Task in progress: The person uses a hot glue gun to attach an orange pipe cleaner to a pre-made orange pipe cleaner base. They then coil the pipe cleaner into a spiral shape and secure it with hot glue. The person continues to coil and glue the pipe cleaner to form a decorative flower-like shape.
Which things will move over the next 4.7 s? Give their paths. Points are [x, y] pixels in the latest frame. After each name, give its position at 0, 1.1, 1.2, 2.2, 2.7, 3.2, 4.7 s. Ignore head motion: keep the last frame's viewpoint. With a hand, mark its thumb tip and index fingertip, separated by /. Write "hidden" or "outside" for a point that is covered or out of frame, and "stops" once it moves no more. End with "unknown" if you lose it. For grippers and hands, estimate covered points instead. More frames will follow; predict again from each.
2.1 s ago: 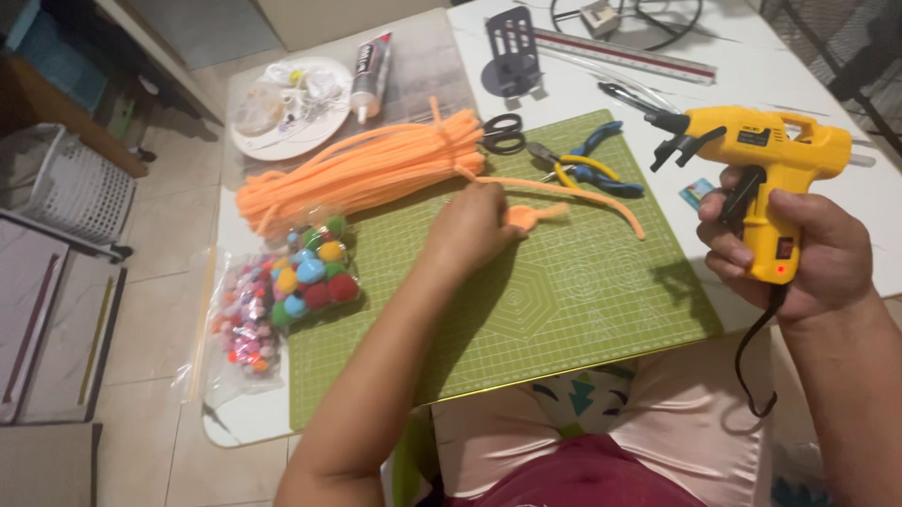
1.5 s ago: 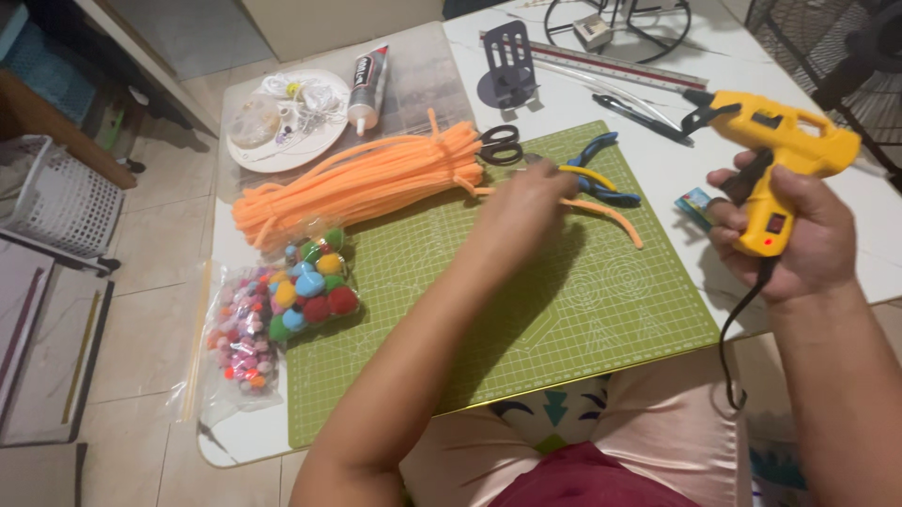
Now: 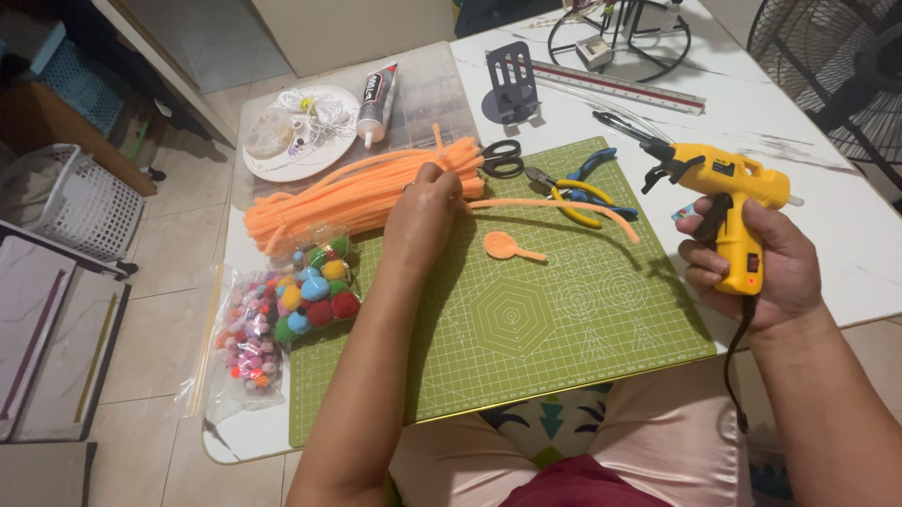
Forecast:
yellow hot glue gun: [733, 190] [732, 139] [732, 142] [660, 187] stops
long orange pipe cleaner: [552, 204] [568, 172] [566, 193] [510, 268] stops
left hand: [459, 196]/[453, 194] [517, 194]/[502, 184] [513, 184]/[507, 173] [506, 184]/[504, 193] [503, 188]/[503, 192] [508, 193]/[507, 193] [510, 197]/[509, 195]
right hand: [759, 204]/[709, 214] [750, 160]/[694, 170] [744, 170]/[686, 172] [653, 215]/[620, 207] [653, 221]/[617, 216] [645, 224]/[610, 212] [648, 225]/[615, 205]

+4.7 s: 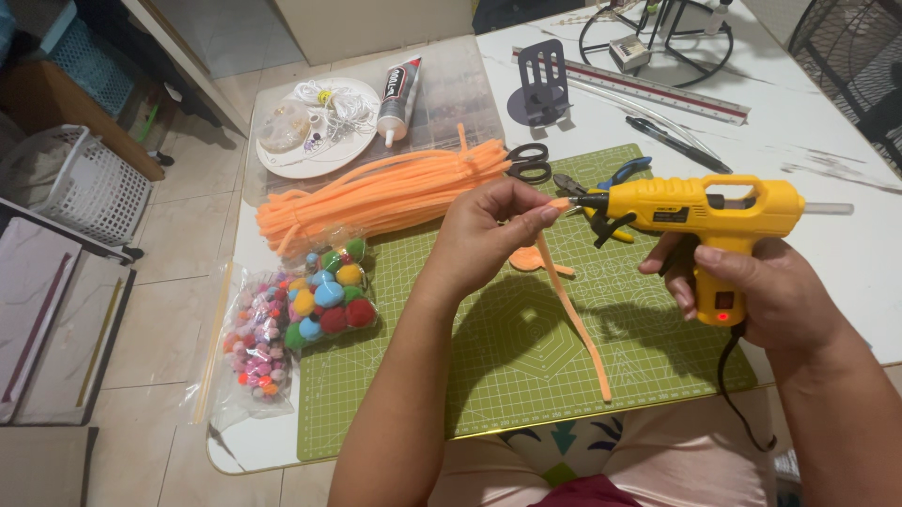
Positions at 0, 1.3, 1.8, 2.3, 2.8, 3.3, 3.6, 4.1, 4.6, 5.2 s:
yellow hot glue gun: [719, 218] [722, 220] [879, 126] outside outside [867, 186] [848, 184] stops
long orange pipe cleaner: [564, 296] [564, 293] [564, 293] [581, 293] [583, 292] [582, 296] [581, 291] [599, 293] [612, 231] [575, 211]
left hand: [552, 215]/[549, 211] [551, 213]/[548, 211] [550, 213]/[547, 209] [545, 207]/[544, 206] [551, 213]/[550, 211] [554, 213]/[553, 212] [547, 205]/[545, 205] [543, 210]/[549, 187] [572, 212]/[556, 195] [537, 193]/[515, 182]
right hand: [707, 254]/[666, 228] [704, 257]/[666, 231] [882, 193]/[808, 189] outside outside/[892, 190] [874, 170]/outside outside [583, 248]/[570, 226] [592, 236]/[586, 229] [784, 180]/[768, 192]

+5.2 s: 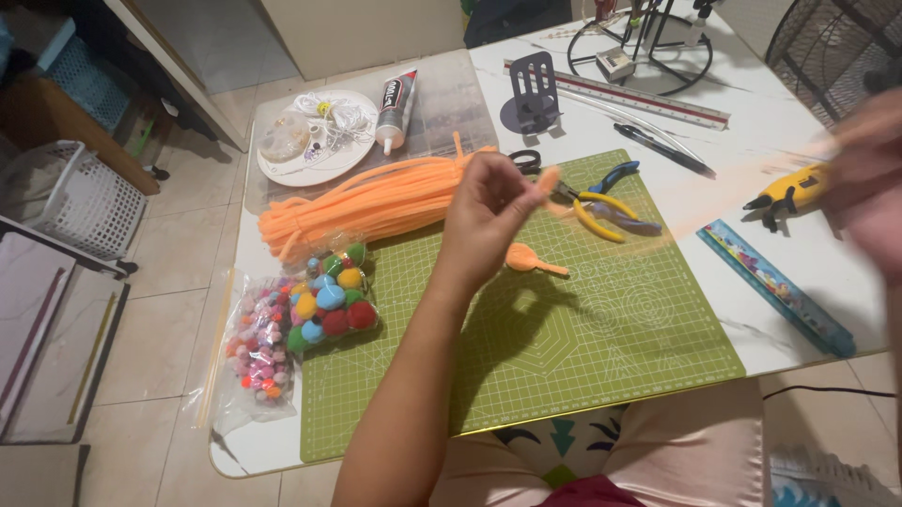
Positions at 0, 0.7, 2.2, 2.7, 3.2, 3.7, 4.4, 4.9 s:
long orange pipe cleaner: [571, 208] [547, 166] [559, 195] [575, 226] [577, 216] [578, 207] [579, 201] [576, 193]
left hand: [535, 192]/[513, 182] [537, 190]/[519, 188] [516, 185]/[518, 168] [542, 224]/[551, 207] [542, 214]/[554, 201] [541, 214]/[553, 193] [543, 210]/[553, 189] [548, 203]/[553, 182]
right hand: [765, 178]/[750, 190] [560, 187]/[559, 194] [570, 220]/[574, 219] [582, 246]/[592, 242] [598, 226]/[600, 228] [600, 218]/[598, 219] [599, 210]/[597, 211] [594, 204]/[590, 206]

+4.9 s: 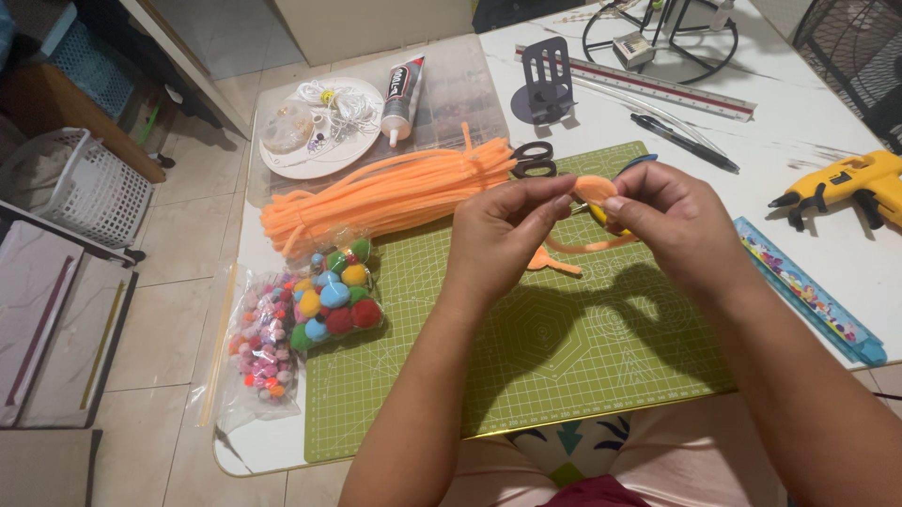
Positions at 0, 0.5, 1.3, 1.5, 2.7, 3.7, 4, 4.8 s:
long orange pipe cleaner: [593, 192] [592, 190] [582, 198] [581, 206] [587, 214] [578, 216] [560, 179] [605, 194]
left hand: [563, 203]/[569, 180] [564, 201]/[568, 181] [565, 197]/[560, 191] [566, 203]/[562, 199] [566, 215]/[563, 203] [550, 201]/[550, 199] [523, 175]/[524, 174] [575, 201]/[578, 197]
right hand: [612, 203]/[608, 205] [608, 204]/[606, 201] [596, 215]/[594, 209] [588, 221]/[590, 220] [587, 226]/[586, 231] [660, 168]/[641, 175] [622, 217]/[614, 200] [603, 199]/[597, 196]

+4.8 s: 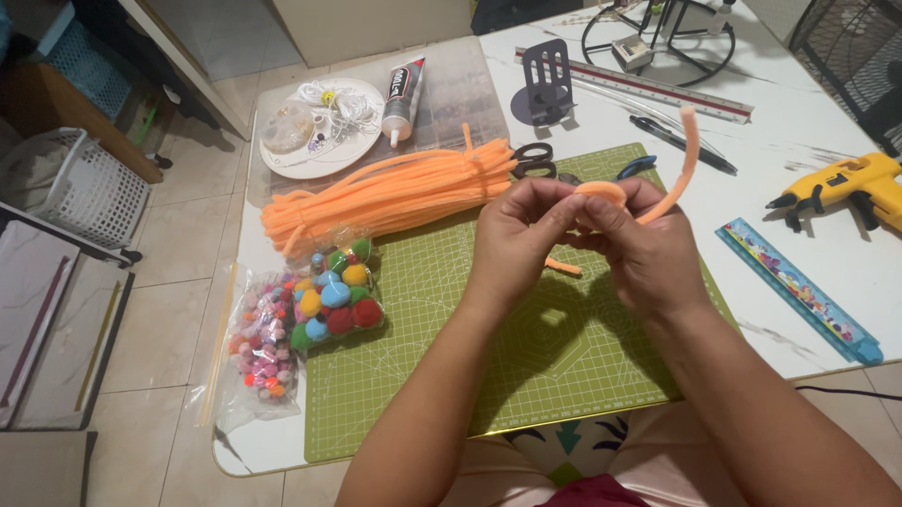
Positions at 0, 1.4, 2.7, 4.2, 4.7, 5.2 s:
long orange pipe cleaner: [603, 194] [585, 188] [601, 201] [582, 217] [583, 226] [564, 205]
left hand: [573, 201]/[576, 197] [554, 184]/[554, 184] [578, 200]/[573, 199] [588, 232]/[581, 220] [587, 240]/[576, 227] [577, 217]/[574, 210]
right hand: [601, 200]/[595, 197] [590, 221]/[590, 212] [621, 209]/[638, 206] [599, 229]/[590, 227] [602, 238]/[586, 238] [606, 227]/[618, 198]

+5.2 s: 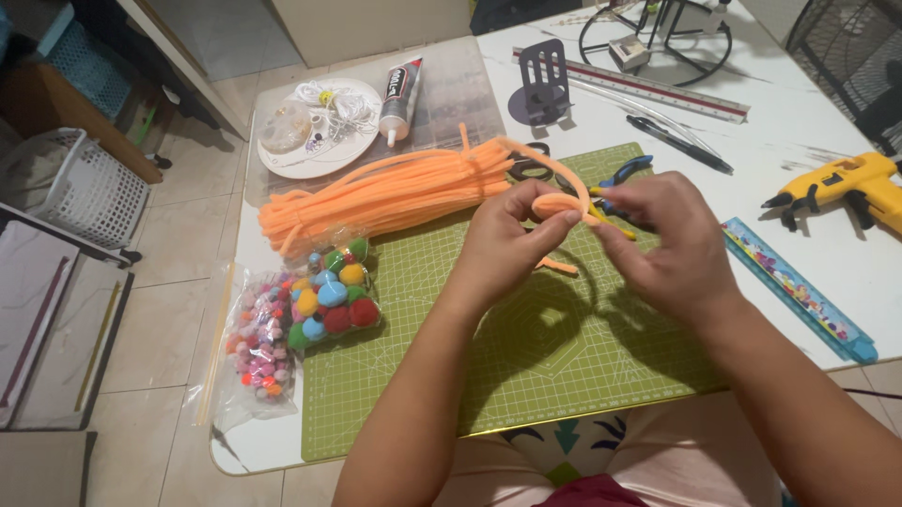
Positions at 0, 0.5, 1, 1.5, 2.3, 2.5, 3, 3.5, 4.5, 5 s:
long orange pipe cleaner: [564, 206] [567, 210] [580, 221] [569, 212] [587, 215] [586, 219] [588, 217] [594, 222] [583, 220] [585, 216]
left hand: [576, 218]/[573, 211] [581, 224]/[583, 217] [587, 234]/[585, 226] [582, 221]/[580, 216] [571, 206]/[571, 211] [571, 209]/[566, 215] [571, 205]/[572, 213] [577, 210]/[570, 216] [572, 210]/[565, 212] [582, 217]/[577, 217]
right hand: [605, 228]/[617, 199] [595, 230]/[604, 215] [605, 232]/[598, 232] [591, 233]/[603, 218] [608, 227]/[602, 228] [603, 228]/[598, 228] [599, 227]/[595, 224] [597, 225]/[595, 229] [592, 237]/[586, 243] [598, 228]/[592, 237]

